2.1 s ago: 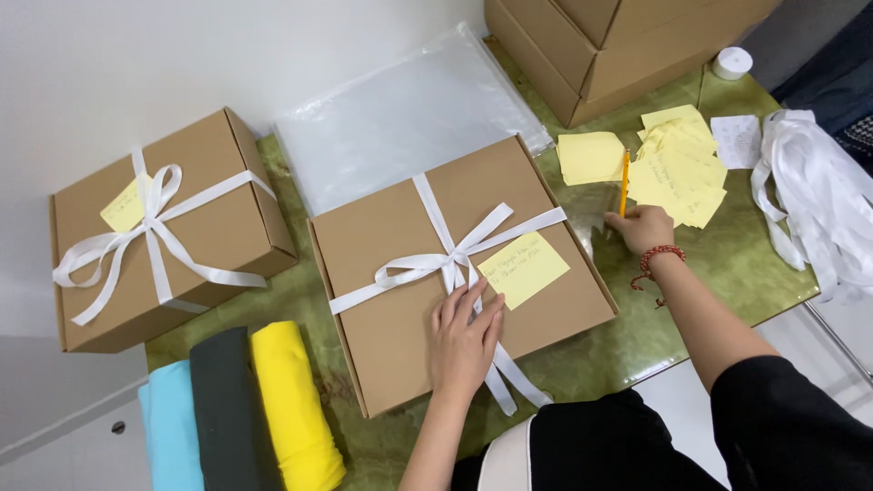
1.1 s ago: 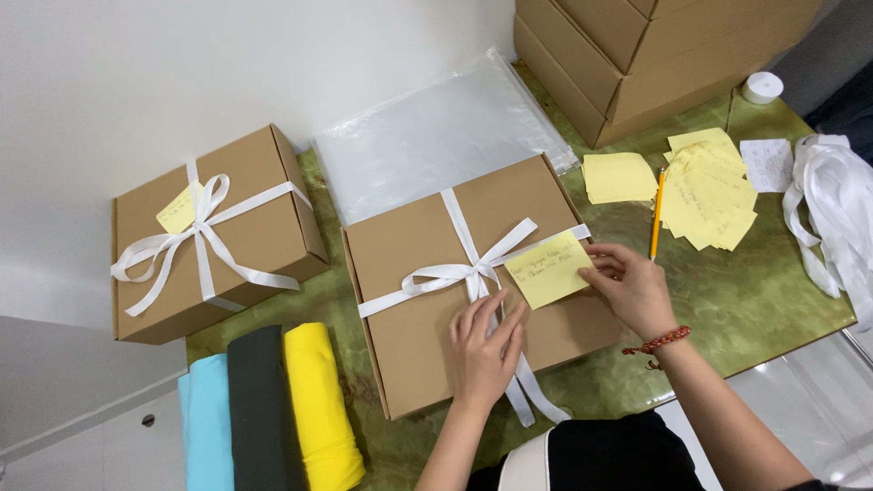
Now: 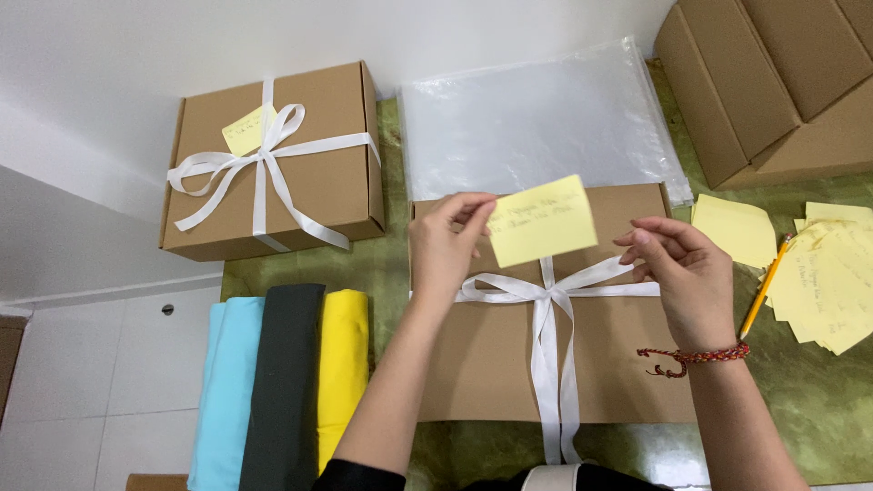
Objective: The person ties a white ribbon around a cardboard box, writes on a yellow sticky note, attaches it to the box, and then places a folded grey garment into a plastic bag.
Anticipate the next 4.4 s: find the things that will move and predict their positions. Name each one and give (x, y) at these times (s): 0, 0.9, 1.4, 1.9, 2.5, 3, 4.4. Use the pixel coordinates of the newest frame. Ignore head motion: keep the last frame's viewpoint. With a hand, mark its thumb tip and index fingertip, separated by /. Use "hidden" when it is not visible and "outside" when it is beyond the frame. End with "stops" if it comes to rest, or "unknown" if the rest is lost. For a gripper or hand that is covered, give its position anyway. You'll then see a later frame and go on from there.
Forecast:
handwritten yellow sticky note: (542, 221) (517, 245) (526, 253) (532, 255) (530, 255) (229, 89) (229, 89)
cardboard box with white ribbon: (548, 300) (548, 300) (548, 300) (548, 300) (548, 300) (548, 300) (406, 137)
left hand: (490, 206)/(496, 203) (480, 233)/(483, 235) (490, 245)/(490, 238) (495, 245)/(494, 239) (492, 247)/(491, 237) (436, 278)/(432, 263) (201, 327)/(251, 285)
right hand: (637, 235)/(635, 227) (644, 246)/(640, 243) (568, 219)/(575, 210) (555, 220)/(572, 213) (546, 229)/(570, 217) (636, 247)/(646, 241) (572, 189)/(557, 170)

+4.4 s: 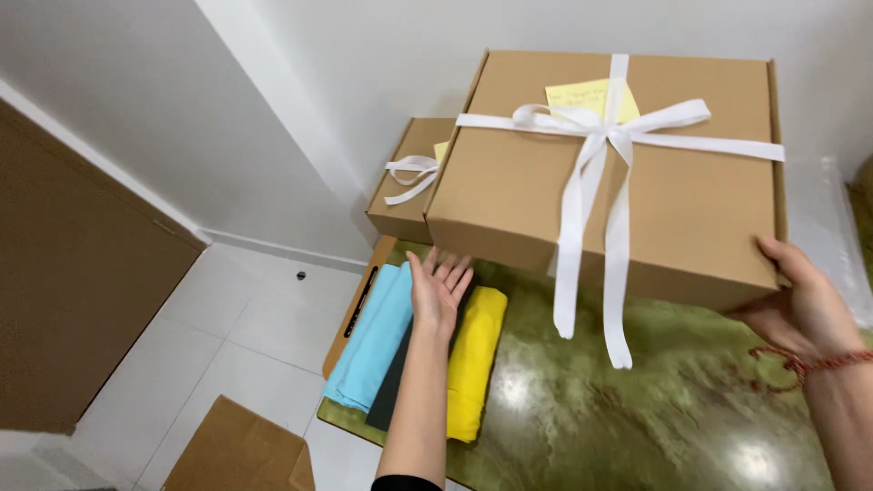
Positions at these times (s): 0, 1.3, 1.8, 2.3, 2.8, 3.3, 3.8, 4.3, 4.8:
cardboard box with white ribbon: (611, 166) (469, 150) (466, 151) stops
clear plastic zip bag: (823, 239) (823, 239) (823, 239) (823, 239) (823, 239) (823, 239) (729, 189) (742, 202) (737, 264)
left hand: (408, 256)/(438, 246) (435, 212)/(438, 231) (439, 207)/(449, 221) (444, 201)/(453, 219) (499, 232)/(479, 262) (613, 288)/(604, 285) (614, 283)/(613, 285) (625, 284)/(617, 283) (669, 384)/(666, 389)
right hand: (759, 242)/(743, 228) (531, 175)/(553, 166) (534, 170)/(553, 170) (559, 202)/(548, 227) (619, 243)/(607, 255) (851, 323)/outside (859, 299)/(864, 309) (832, 359)/(831, 358) (692, 392)/(683, 402)

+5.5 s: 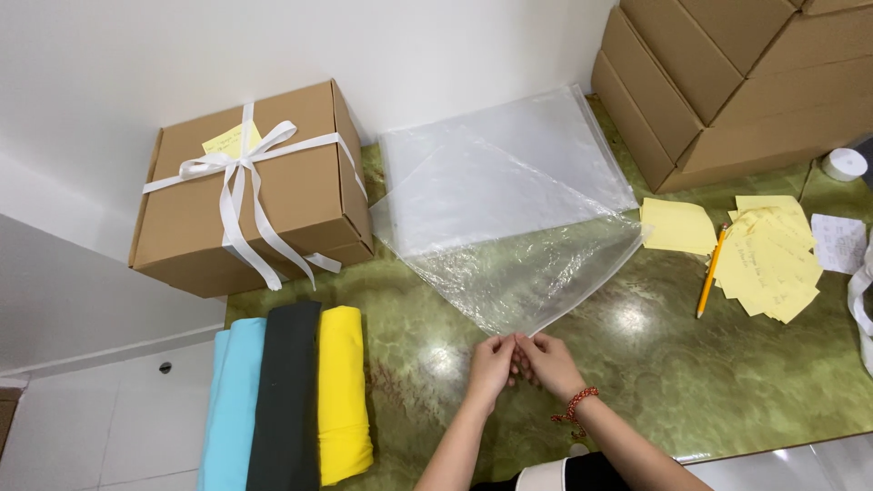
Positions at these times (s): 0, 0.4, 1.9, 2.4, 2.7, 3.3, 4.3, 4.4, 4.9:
clear plastic zip bag: (502, 229) (499, 229) (508, 248) (520, 235) (510, 202) (491, 235) stops
dark grey folded garment: (288, 397) (288, 397) (288, 397) (288, 397) (288, 397) (288, 397) (314, 380) (313, 382) (419, 323)
left hand: (513, 335)/(519, 350) (489, 326)/(493, 334) (494, 331)/(494, 327) (497, 296)/(498, 286) (492, 290)/(500, 273) (287, 375)/(269, 365) (317, 379)/(260, 383) (311, 379)/(257, 380) (396, 325)/(391, 303)
right hand: (516, 333)/(519, 357) (545, 308)/(543, 324) (626, 293)/(609, 315) (493, 259)/(479, 218) (481, 250)/(491, 200) (503, 337)/(502, 293) (503, 334)/(501, 294) (503, 335)/(500, 296) (499, 296)/(459, 313)

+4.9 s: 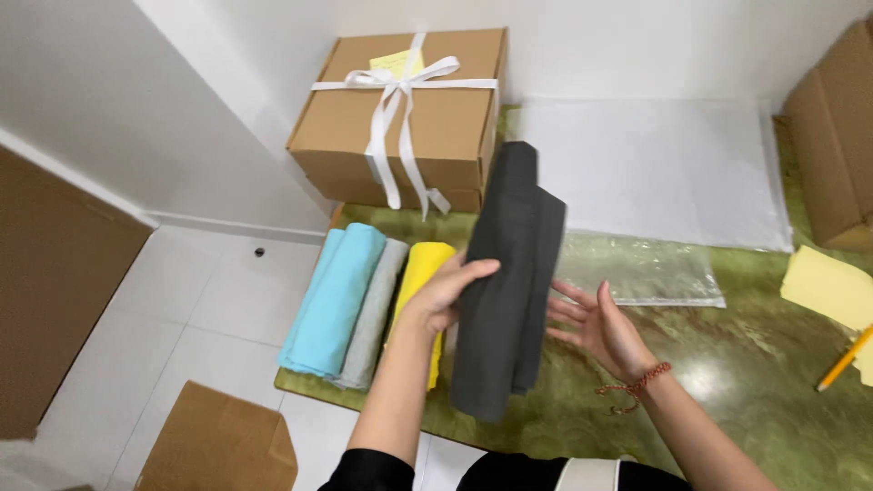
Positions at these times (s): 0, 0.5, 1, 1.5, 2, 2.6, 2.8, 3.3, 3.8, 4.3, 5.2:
clear plastic zip bag: (622, 218) (622, 218) (605, 212) (604, 208) (625, 201) (611, 180) (596, 176) (579, 180) (587, 195) (663, 194) (663, 183)
dark grey folded garment: (507, 280) (664, 362) (650, 359) (649, 359) (605, 348) (645, 295) (638, 282) (627, 277) (620, 306) (668, 289) (657, 262)
left hand: (501, 265)/(495, 248) (668, 369)/(641, 324) (550, 301)/(553, 296) (534, 306)/(555, 292) (570, 299)/(605, 275) (561, 307)/(605, 281) (559, 305)/(605, 275) (575, 313)/(609, 289) (663, 277)/(662, 243) (631, 324)/(630, 285) (636, 308)/(633, 274)
right hand: (603, 277)/(552, 283) (668, 350)/(677, 348) (676, 358)/(686, 350) (676, 359)/(687, 350) (634, 333)/(640, 326) (670, 286)/(673, 287) (657, 267)/(659, 268) (627, 278)/(656, 253) (626, 296)/(651, 274) (663, 299)/(659, 300) (663, 271)/(677, 271)

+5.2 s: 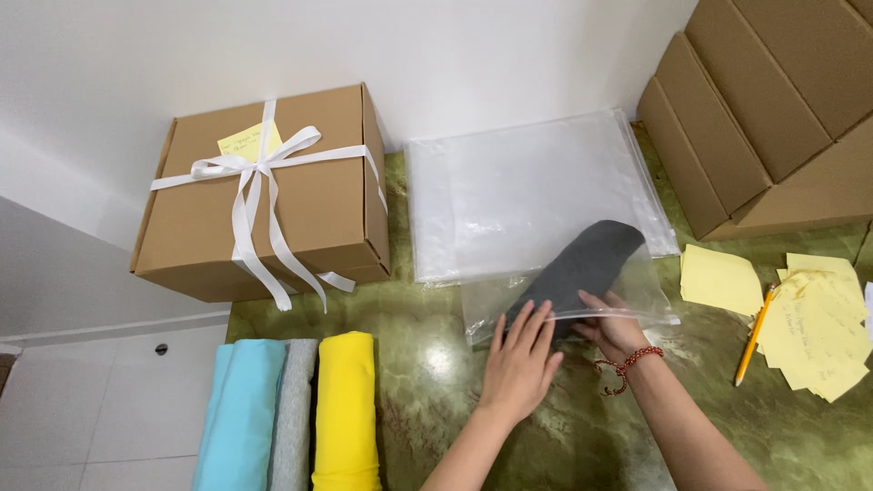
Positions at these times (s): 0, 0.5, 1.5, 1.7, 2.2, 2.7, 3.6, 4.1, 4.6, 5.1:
clear plastic zip bag: (557, 232) (564, 224) (568, 238) (564, 236) (543, 223) (554, 230) (530, 260) (529, 285) (529, 296) (529, 296)
dark grey folded garment: (573, 280) (570, 257) (561, 247) (549, 225) (519, 165) (507, 202) stops
left hand: (564, 355)/(553, 317) (527, 344)/(502, 301) (505, 327)/(492, 301) (507, 323)/(500, 301) (511, 305)/(505, 279) (500, 325)/(494, 300) (465, 362)/(458, 326) (482, 258)/(464, 226) (484, 274)/(471, 247) (485, 276)/(470, 245)
right hand: (580, 294)/(593, 286) (575, 266)/(597, 273) (545, 303)/(544, 272) (534, 271)/(531, 248) (509, 207)/(503, 187) (515, 221)/(517, 195) (602, 315)/(596, 333) (522, 227)/(526, 196) (532, 270)/(533, 244) (536, 260)/(536, 236)

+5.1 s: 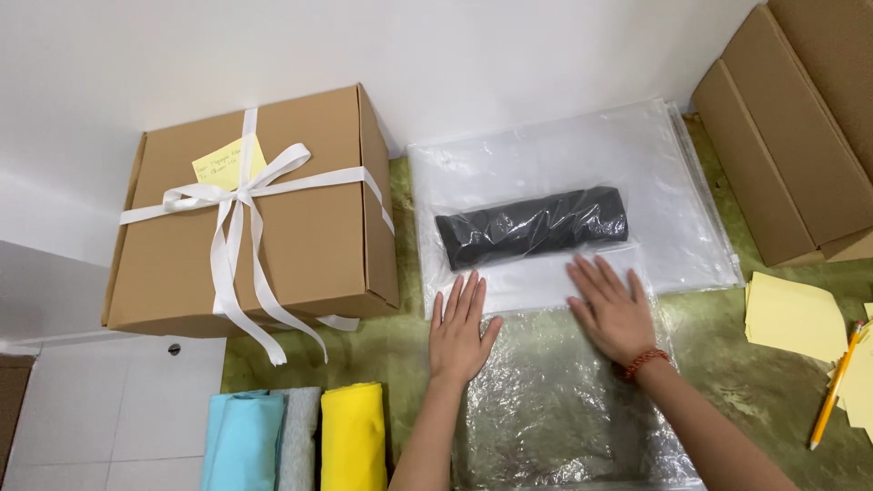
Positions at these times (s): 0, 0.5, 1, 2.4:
clear plastic zip bag: (557, 334) (557, 334) (557, 334) (545, 354)
left hand: (503, 321)/(484, 282) (533, 396)/(521, 357) (532, 453)/(517, 408) (666, 450)/(648, 441)
right hand: (562, 300)/(562, 267) (536, 402)/(535, 359) (705, 444)/(697, 419) (667, 422)/(657, 420)

